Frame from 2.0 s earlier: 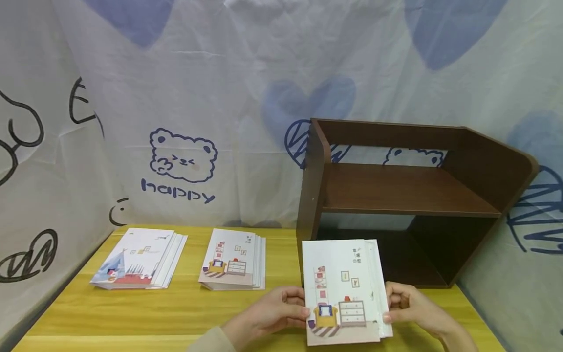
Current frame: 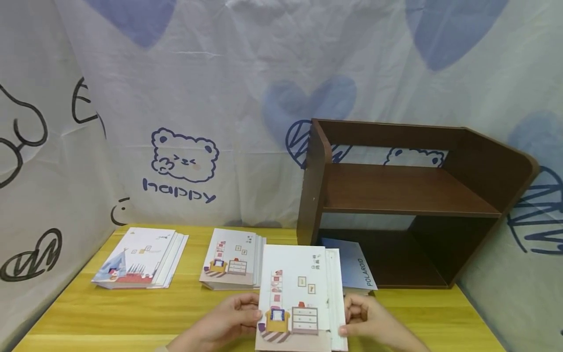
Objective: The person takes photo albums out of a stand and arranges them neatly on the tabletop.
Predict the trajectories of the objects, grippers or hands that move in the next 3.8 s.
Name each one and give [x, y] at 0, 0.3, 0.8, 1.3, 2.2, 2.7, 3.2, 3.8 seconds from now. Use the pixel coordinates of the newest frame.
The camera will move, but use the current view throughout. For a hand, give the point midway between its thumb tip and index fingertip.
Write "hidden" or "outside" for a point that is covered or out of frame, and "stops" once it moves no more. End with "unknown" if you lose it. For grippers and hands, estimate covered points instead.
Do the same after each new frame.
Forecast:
white photo album with armchair illustration: [300, 298] [294, 298] [285, 298] [274, 293] [261, 289] [250, 288] [238, 289] [224, 289]
left hand: [265, 303] [258, 303] [251, 300] [242, 294] [228, 289] [217, 287] [206, 289] [194, 288]
right hand: [338, 316] [333, 318] [325, 319] [313, 315] [299, 312] [287, 311] [276, 311] [264, 311]

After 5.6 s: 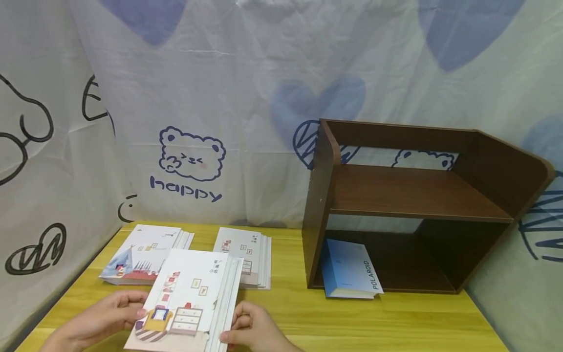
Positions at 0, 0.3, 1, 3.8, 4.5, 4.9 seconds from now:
white photo album with armchair illustration: [186, 301] [178, 305] [166, 312] [148, 327] [147, 326] [141, 328]
right hand: [226, 323] [218, 325] [207, 331] [198, 336] [197, 335] [191, 338]

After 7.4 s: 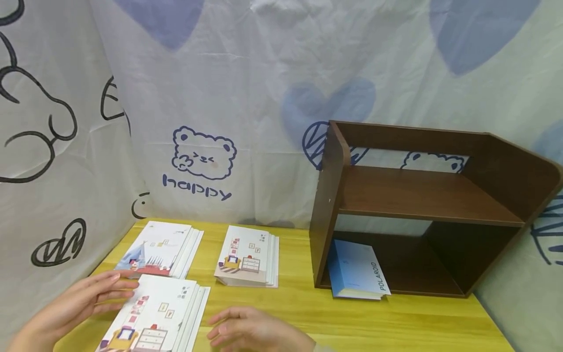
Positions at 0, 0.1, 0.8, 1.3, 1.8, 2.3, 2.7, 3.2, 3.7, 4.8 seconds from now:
left hand: [134, 271] [136, 271] [161, 261] [184, 253] [210, 251] [232, 249] [249, 248] [269, 249] [294, 255] [325, 267]
right hand: [216, 317] [218, 316] [243, 303] [262, 301] [289, 296] [313, 289] [327, 284] [345, 274] [360, 267] [380, 261]

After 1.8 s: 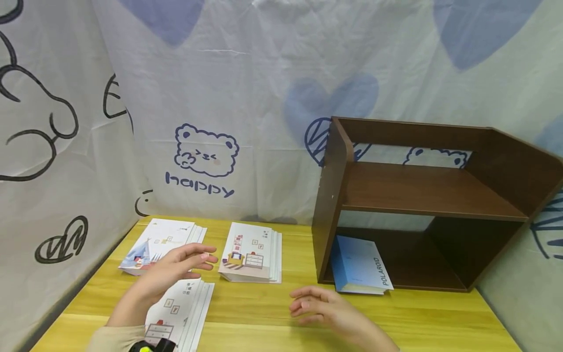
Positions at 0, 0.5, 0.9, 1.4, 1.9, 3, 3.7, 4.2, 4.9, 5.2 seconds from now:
left hand: [214, 248] [236, 246] [253, 245] [272, 245] [298, 252] [328, 264] [334, 274] [331, 274] [333, 279] [334, 281]
right hand: [293, 292] [316, 285] [331, 280] [348, 270] [363, 263] [383, 257] [384, 260] [388, 262] [384, 274] [380, 279]

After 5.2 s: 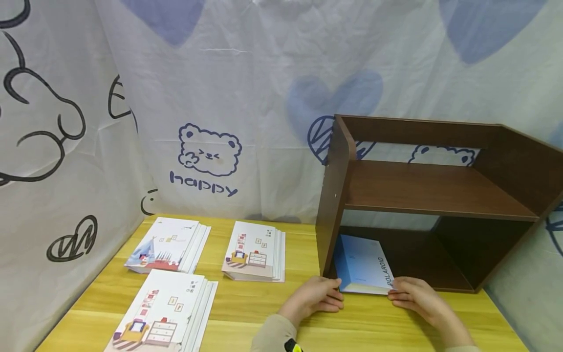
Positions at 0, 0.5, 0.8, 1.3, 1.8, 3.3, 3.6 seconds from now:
blue Polaroid photo album: [364, 263] [364, 263] [365, 264] [367, 268] [369, 271] [371, 274] [374, 275]
right hand: [384, 278] [383, 277] [384, 277] [384, 280] [383, 286] [387, 289] [389, 289]

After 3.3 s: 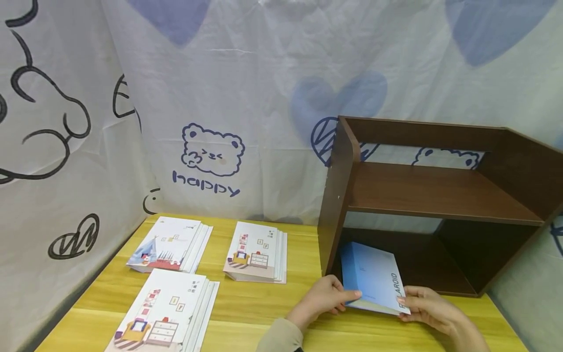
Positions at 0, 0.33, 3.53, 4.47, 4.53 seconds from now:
blue Polaroid photo album: [374, 277] [376, 277] [377, 292] [365, 299] [364, 299]
left hand: [346, 289] [348, 289] [347, 313] [336, 322] [334, 322]

